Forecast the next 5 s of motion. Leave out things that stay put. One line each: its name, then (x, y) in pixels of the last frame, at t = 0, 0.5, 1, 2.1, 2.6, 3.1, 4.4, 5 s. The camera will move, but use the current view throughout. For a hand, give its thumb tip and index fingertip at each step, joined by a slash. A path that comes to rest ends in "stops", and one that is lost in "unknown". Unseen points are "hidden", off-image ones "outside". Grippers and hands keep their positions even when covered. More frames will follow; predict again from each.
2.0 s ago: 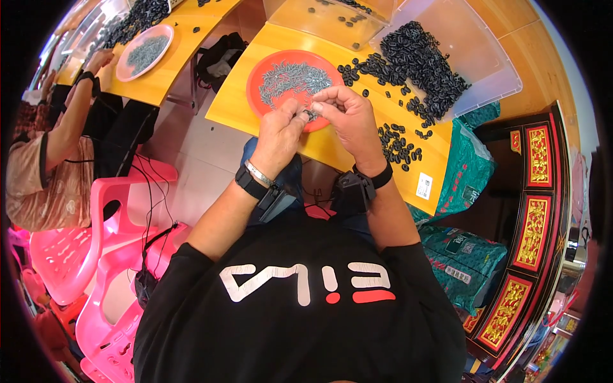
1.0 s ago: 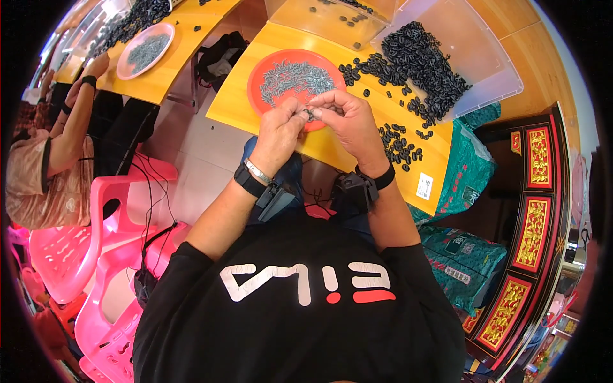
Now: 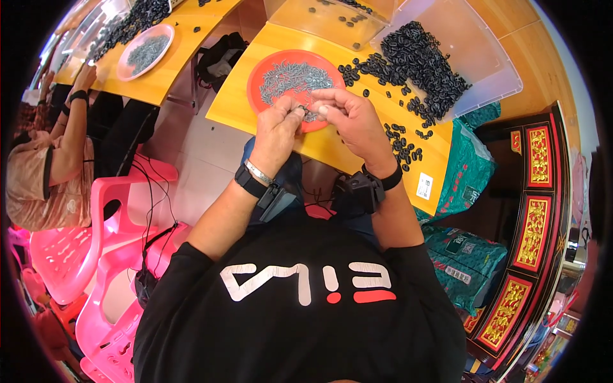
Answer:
black oval plastic shell with metal pins: (304, 109) (308, 113) (304, 113) (298, 109) (306, 114) (310, 116) (318, 124) (320, 125)
black oval plastic cap: hidden hidden hidden hidden (354, 105) (340, 110) (329, 125) (333, 123)
left hand: (300, 111)/(301, 118) (304, 116)/(299, 121) (305, 117)/(303, 122) (293, 110)/(292, 117) (302, 114)/(303, 120) (305, 115)/(308, 121) (311, 119)/(317, 124) (314, 123)/(317, 128)
right hand: (320, 109)/(312, 99) (315, 109)/(313, 109) (314, 110)/(316, 112) (364, 96)/(367, 91) (362, 111)/(354, 94) (345, 118)/(339, 101) (333, 134)/(327, 120) (345, 128)/(332, 118)

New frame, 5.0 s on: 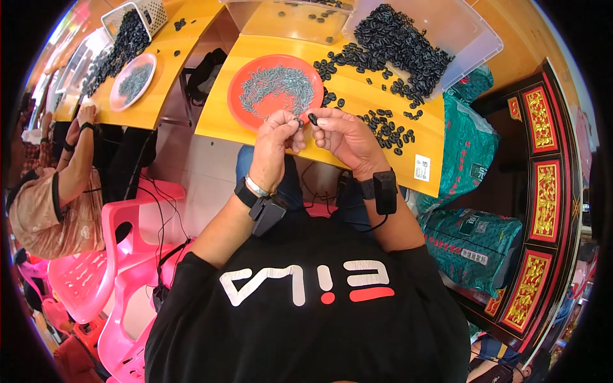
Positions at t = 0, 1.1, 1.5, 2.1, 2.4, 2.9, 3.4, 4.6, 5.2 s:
black oval plastic shell with metal pins: (299, 123) (306, 128) (303, 127) (308, 127) (310, 127) (309, 130) (311, 130) (313, 131) (315, 134)
left hand: (293, 121)/(297, 126) (301, 129)/(303, 135) (296, 125)/(299, 133) (302, 130)/(299, 135) (305, 133)/(302, 135) (302, 135)/(301, 138) (303, 137)/(300, 140) (310, 139)/(307, 124) (311, 140)/(307, 123)
right hand: (324, 121)/(310, 113) (316, 124)/(308, 115) (306, 136)/(302, 118) (311, 134)/(306, 115) (315, 132)/(310, 115) (316, 137)/(308, 118) (316, 136)/(308, 120) (321, 134)/(310, 120) (319, 145)/(310, 118)

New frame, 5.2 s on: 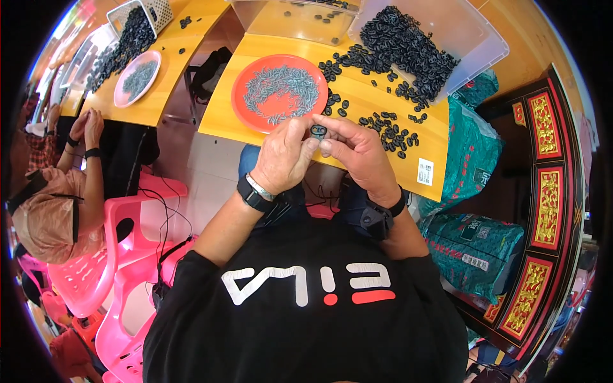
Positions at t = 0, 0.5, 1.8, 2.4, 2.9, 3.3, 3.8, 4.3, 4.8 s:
small silver metal pins: hidden hidden hidden hidden hidden hidden (292, 92) (278, 104) (275, 108)
left hand: (314, 141)/(311, 124) (316, 142)/(312, 125) (313, 141)/(313, 129) (301, 126)/(297, 121) (276, 111)/(273, 111) (266, 106)/(264, 106) (263, 104)/(261, 104) (275, 108)/(274, 108) (271, 110)/(274, 115)
right hand: (322, 146)/(314, 119) (325, 143)/(314, 120) (326, 138)/(316, 124) (348, 32)/(345, 27) (338, 93)/(338, 88) (297, 101)/(300, 98) (298, 91)/(297, 89) (284, 108)/(279, 105) (282, 109)/(282, 106)

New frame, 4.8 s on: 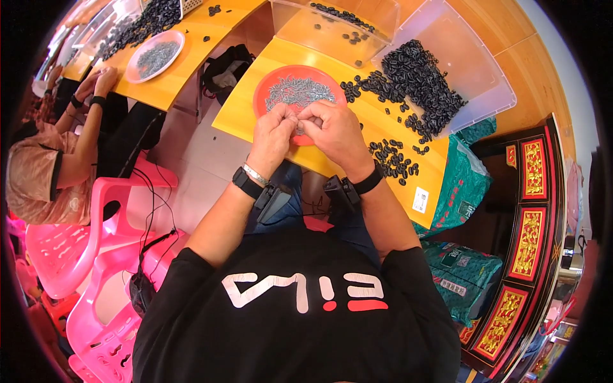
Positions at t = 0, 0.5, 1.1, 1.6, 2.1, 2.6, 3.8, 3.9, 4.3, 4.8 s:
right hand: (305, 121)/(306, 118) (299, 113)/(296, 115) (295, 116)/(293, 113) (299, 117)/(300, 115) (303, 119)/(302, 117) (306, 123)/(304, 117) (301, 116)/(301, 114) (300, 116)/(301, 114) (304, 115)/(303, 116) (304, 120)/(304, 119)

